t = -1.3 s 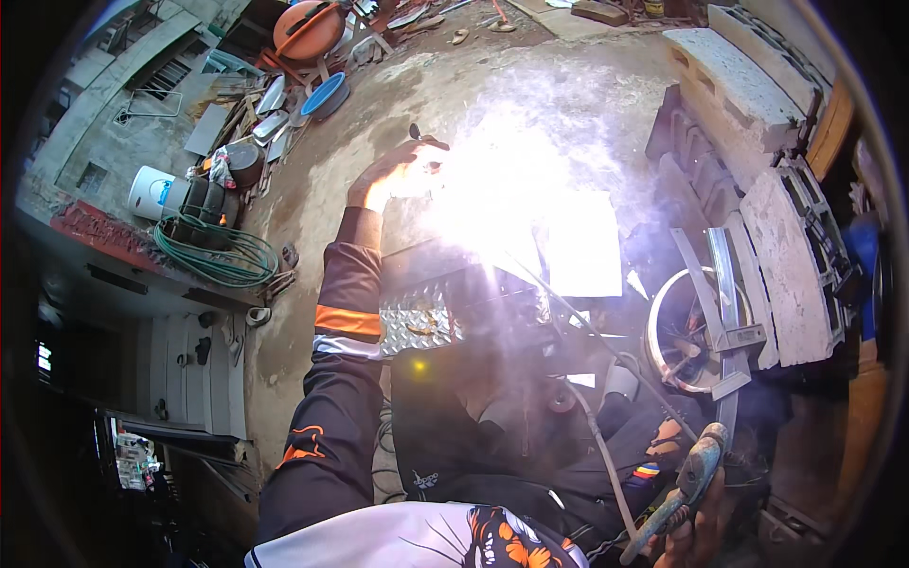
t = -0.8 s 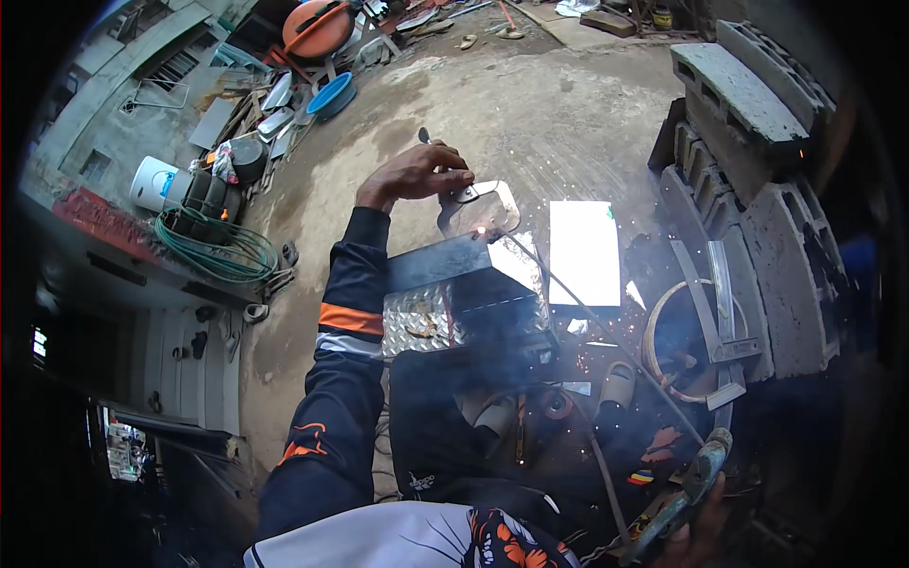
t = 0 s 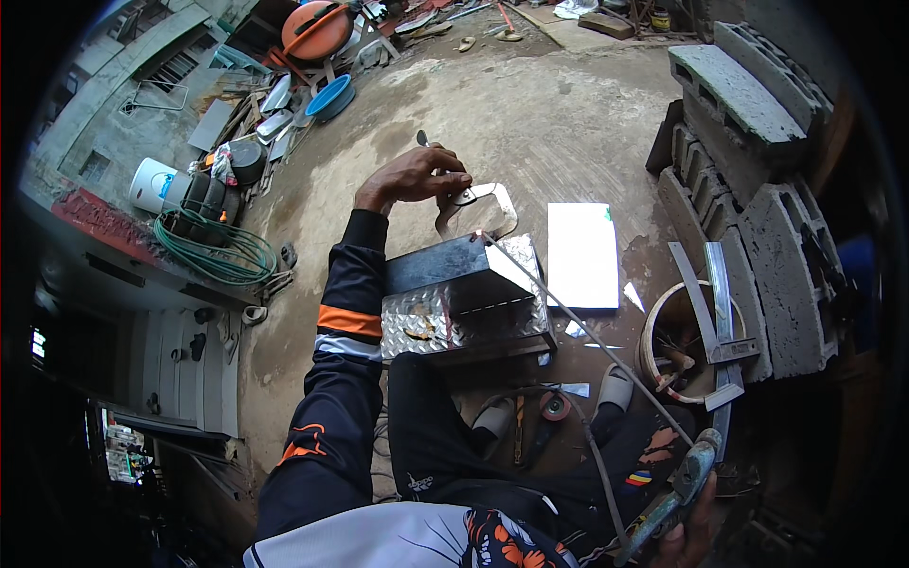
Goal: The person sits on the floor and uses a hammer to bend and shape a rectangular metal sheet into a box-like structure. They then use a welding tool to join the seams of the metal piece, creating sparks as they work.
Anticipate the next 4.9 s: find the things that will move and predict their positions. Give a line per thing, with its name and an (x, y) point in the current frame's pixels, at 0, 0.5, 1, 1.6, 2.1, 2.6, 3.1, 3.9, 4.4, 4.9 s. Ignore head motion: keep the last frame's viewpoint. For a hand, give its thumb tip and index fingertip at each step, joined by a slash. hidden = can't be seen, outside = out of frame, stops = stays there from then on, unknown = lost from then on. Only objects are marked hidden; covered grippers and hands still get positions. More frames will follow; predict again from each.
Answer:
green welding electrode holder with rod: (679, 491) (679, 489) (683, 487) (708, 483) (699, 463) (694, 451) (693, 450) (677, 392) (622, 267) (530, 207)
right hand: (675, 528)/(703, 475) (672, 527)/(703, 473) (679, 524)/(710, 472) (709, 505)/(750, 458) (701, 485)/(734, 440) (695, 476)/(731, 435) (695, 475)/(730, 432) (646, 442)/(697, 391) (609, 322)/(602, 305) (507, 291)/(517, 241)

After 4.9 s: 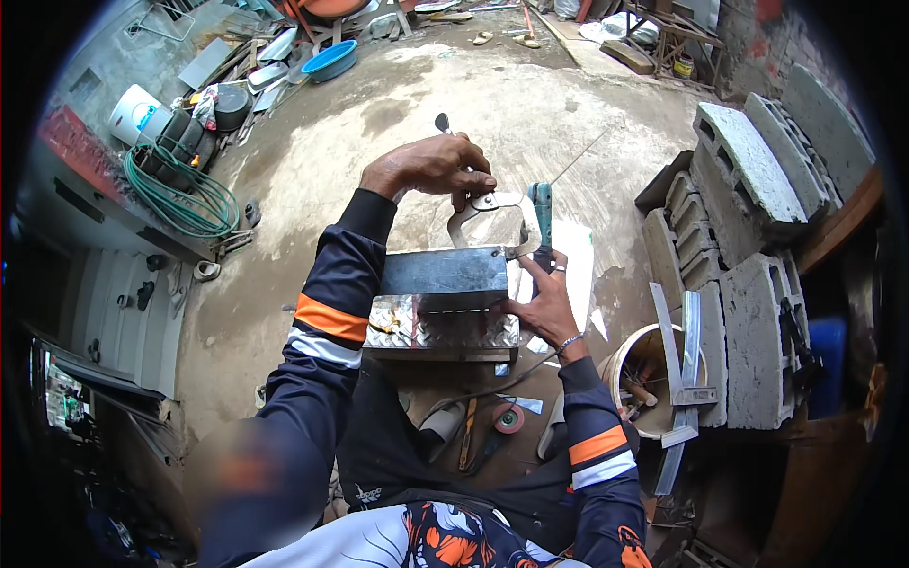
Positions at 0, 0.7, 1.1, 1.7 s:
green welding electrode holder with rod: (541, 224) (521, 227) (514, 231) (507, 234)
right hand: (499, 306)/(519, 257) (490, 309)/(508, 272) (486, 309)/(502, 270) (490, 307)/(499, 268)

